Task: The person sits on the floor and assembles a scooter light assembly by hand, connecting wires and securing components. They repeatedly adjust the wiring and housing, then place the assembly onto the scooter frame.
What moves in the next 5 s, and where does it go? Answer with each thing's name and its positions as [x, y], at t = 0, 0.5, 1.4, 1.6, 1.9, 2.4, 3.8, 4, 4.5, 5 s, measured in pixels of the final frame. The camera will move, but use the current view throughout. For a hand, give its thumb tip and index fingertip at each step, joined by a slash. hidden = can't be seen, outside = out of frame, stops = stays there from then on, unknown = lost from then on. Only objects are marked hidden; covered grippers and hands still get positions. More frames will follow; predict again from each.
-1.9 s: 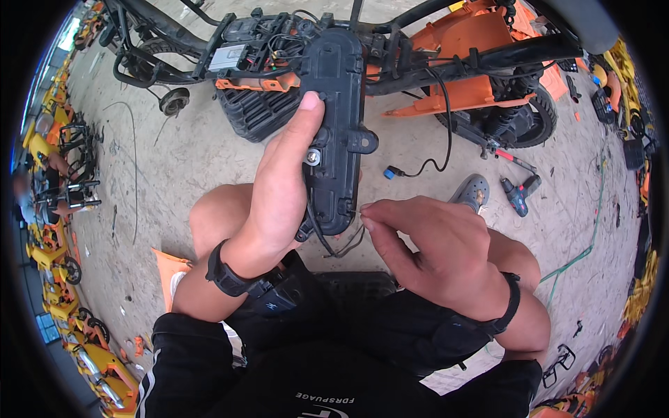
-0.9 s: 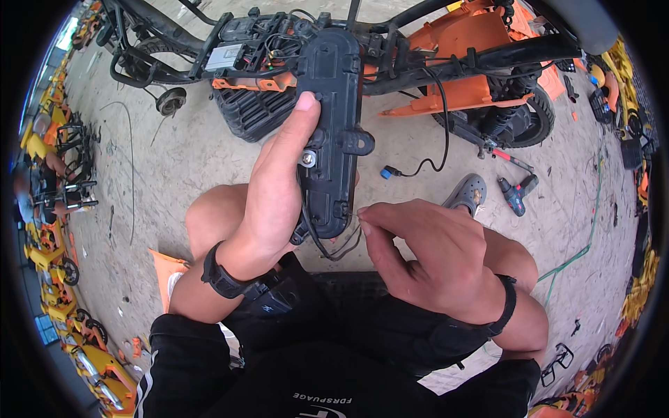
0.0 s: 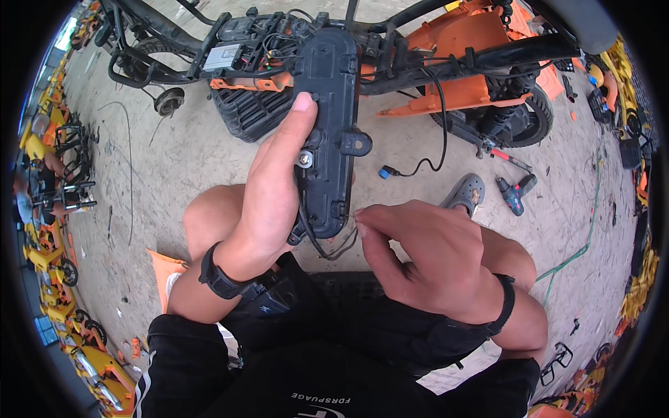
left hand: [295, 94]/[340, 141] [308, 96]/[345, 148] [297, 98]/[350, 141] [300, 95]/[355, 140] [299, 100]/[351, 141] [311, 103]/[349, 144] [303, 101]/[348, 148] [302, 100]/[349, 155] [302, 100]/[349, 158] [294, 94]/[343, 144]
right hand: [373, 225]/[368, 218] [372, 227]/[366, 216] [375, 227]/[374, 213] [371, 226]/[373, 214] [364, 224]/[368, 214] [363, 222]/[359, 218] [365, 222]/[375, 203] [368, 213]/[383, 197] [368, 209]/[375, 199] [369, 213]/[382, 199]

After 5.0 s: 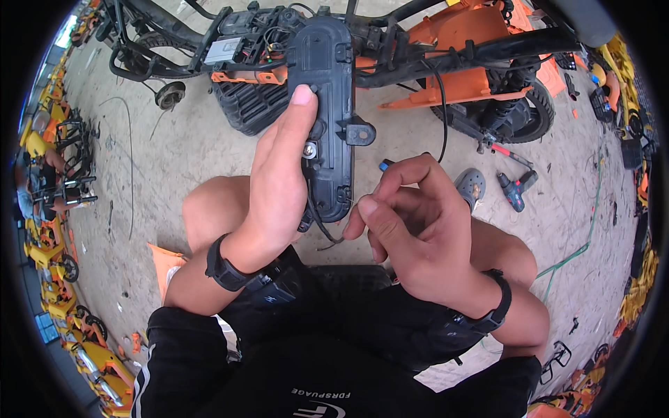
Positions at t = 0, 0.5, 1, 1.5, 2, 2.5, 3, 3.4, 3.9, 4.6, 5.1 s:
black scooter light assembly with wires: [324, 120] [316, 116] [316, 115] [315, 117] [311, 117] [307, 113] [308, 115] [311, 116] [317, 121] [320, 124] [324, 127]
left hand: [294, 82]/[342, 132] [278, 85]/[339, 106] [278, 86]/[341, 109] [278, 83]/[336, 119] [274, 85]/[331, 118] [268, 82]/[325, 117] [271, 82]/[328, 114] [274, 83]/[331, 113] [282, 89]/[335, 125] [287, 93]/[346, 134] [293, 94]/[351, 132]
right hand: [367, 200]/[381, 187] [370, 195]/[380, 192] [370, 196]/[380, 189] [368, 208]/[377, 197] [367, 207]/[377, 195] [366, 210]/[371, 199] [359, 212]/[361, 196] [359, 213]/[358, 198] [368, 211]/[360, 202] [371, 210]/[359, 201] [373, 216]/[358, 203]

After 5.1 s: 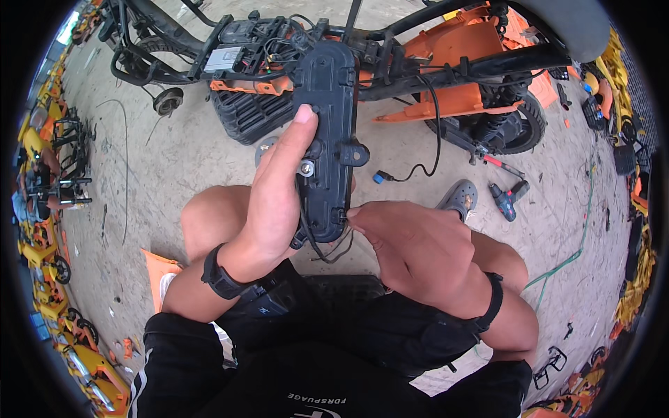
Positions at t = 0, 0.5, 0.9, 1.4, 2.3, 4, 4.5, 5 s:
black scooter light assembly with wires: [325, 141] [330, 138] [336, 142] [332, 140] [340, 144] [339, 147] [342, 142] [342, 148]
left hand: [297, 108]/[350, 145] [303, 103]/[344, 149] [310, 101]/[349, 150] [306, 103]/[348, 149] [324, 107]/[353, 159] [322, 110]/[350, 163] [326, 104]/[353, 159] [324, 106]/[356, 163]
right hand: [371, 226]/[357, 214] [363, 223]/[356, 212] [367, 223]/[358, 212] [368, 224]/[359, 212] [371, 216]/[355, 214] [380, 220]/[352, 214] [367, 215]/[361, 191] [369, 221]/[357, 208]

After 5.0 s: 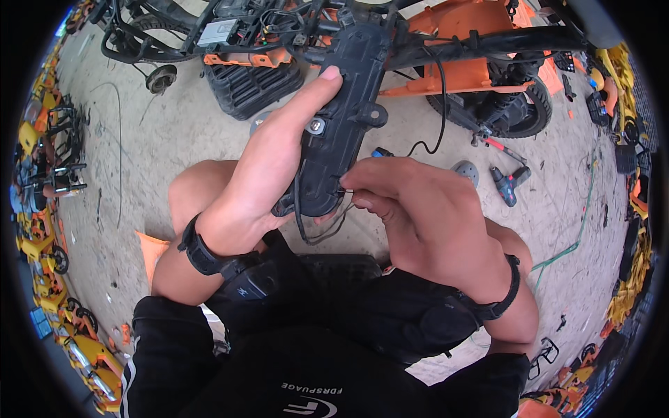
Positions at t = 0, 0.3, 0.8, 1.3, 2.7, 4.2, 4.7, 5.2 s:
black scooter light assembly with wires: [341, 115] [331, 102] [328, 103] [323, 100] [318, 97] [318, 95] [318, 103] [316, 98]
left hand: [323, 68]/[356, 132] [310, 63]/[348, 113] [300, 60]/[341, 109] [292, 63]/[349, 105] [281, 58]/[333, 111] [279, 60]/[335, 113] [284, 65]/[338, 110] [279, 61]/[334, 108]
right hand: [370, 197]/[357, 181] [364, 197]/[364, 185] [356, 194]/[358, 184] [364, 183]/[374, 165] [363, 193]/[380, 159] [364, 173]/[358, 153] [385, 167]/[387, 137] [355, 190]/[369, 162]

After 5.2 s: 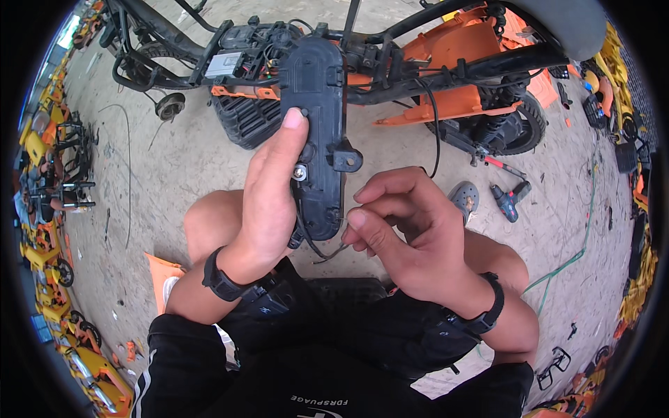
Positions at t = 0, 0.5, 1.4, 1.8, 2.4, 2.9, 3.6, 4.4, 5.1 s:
left hand: [284, 108]/[333, 146] [278, 109]/[335, 159] [277, 108]/[338, 155] [273, 106]/[332, 157] [272, 102]/[327, 135] [272, 103]/[325, 141] [273, 102]/[329, 144] [279, 108]/[331, 144] [278, 108]/[329, 153]
right hand: [353, 220]/[364, 195] [353, 216]/[365, 203] [360, 209]/[363, 196] [358, 221]/[367, 200] [362, 218]/[374, 189] [353, 222]/[369, 185] [359, 212]/[361, 193] [354, 229]/[350, 214] [359, 224]/[365, 216]

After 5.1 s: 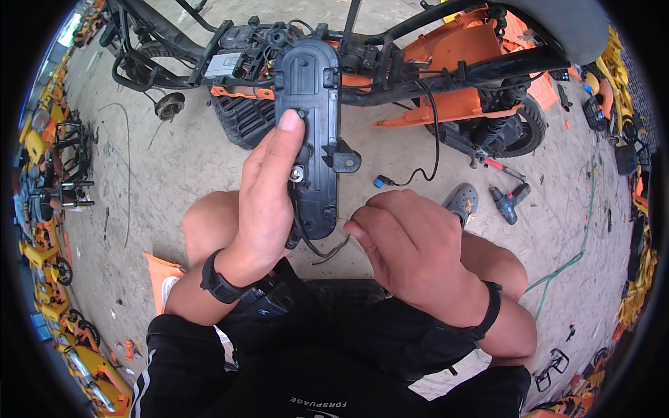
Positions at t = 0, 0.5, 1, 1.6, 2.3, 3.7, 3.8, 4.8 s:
black scooter light assembly with wires: [310, 140] [316, 145] [315, 142] [308, 141] [320, 146] stops
left hand: [277, 111]/[328, 156] [282, 111]/[332, 149] [278, 109]/[333, 156] [272, 111]/[328, 133] [280, 110]/[332, 159] [292, 107]/[346, 168] [288, 105]/[343, 166] [289, 112]/[338, 157]
right hand: [357, 227]/[363, 219] [349, 233]/[349, 237] [359, 222]/[348, 238] [349, 233]/[350, 234] [354, 217]/[342, 241] [354, 239]/[355, 253] [355, 237]/[354, 251] [346, 232]/[348, 240]

